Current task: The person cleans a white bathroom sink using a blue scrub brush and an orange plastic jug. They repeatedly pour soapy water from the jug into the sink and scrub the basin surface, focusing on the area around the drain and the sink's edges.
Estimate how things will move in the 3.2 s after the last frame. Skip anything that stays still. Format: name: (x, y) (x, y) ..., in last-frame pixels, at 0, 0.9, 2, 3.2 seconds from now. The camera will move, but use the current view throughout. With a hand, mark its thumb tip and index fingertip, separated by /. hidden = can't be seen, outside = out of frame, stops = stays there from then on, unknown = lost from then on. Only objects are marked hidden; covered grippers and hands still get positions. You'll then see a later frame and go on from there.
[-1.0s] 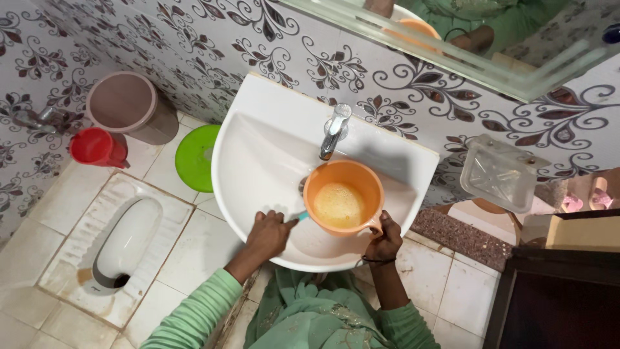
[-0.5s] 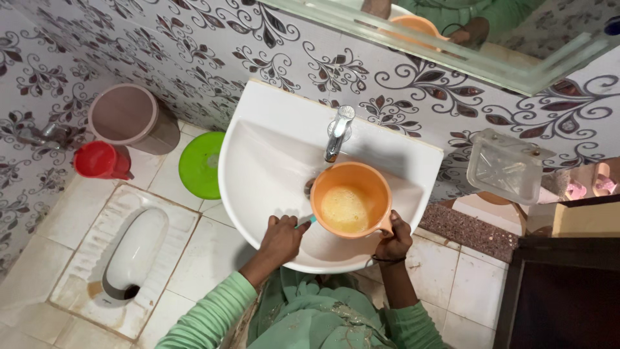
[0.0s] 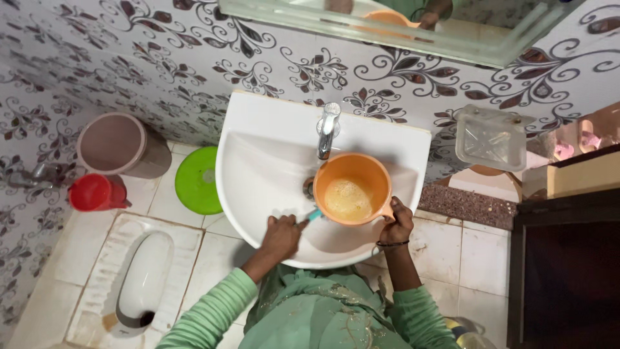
orange plastic jug: (352, 189) (349, 189) (378, 179) (395, 125)
blue scrub brush: (315, 214) (319, 218) (311, 204) (302, 202)
left hand: (287, 232)/(295, 219) (295, 233)/(305, 222) (291, 234)/(296, 219) (299, 236)/(299, 223)
right hand: (397, 201)/(390, 204) (392, 201)/(387, 206) (438, 183)/(426, 177) (443, 155)/(462, 139)

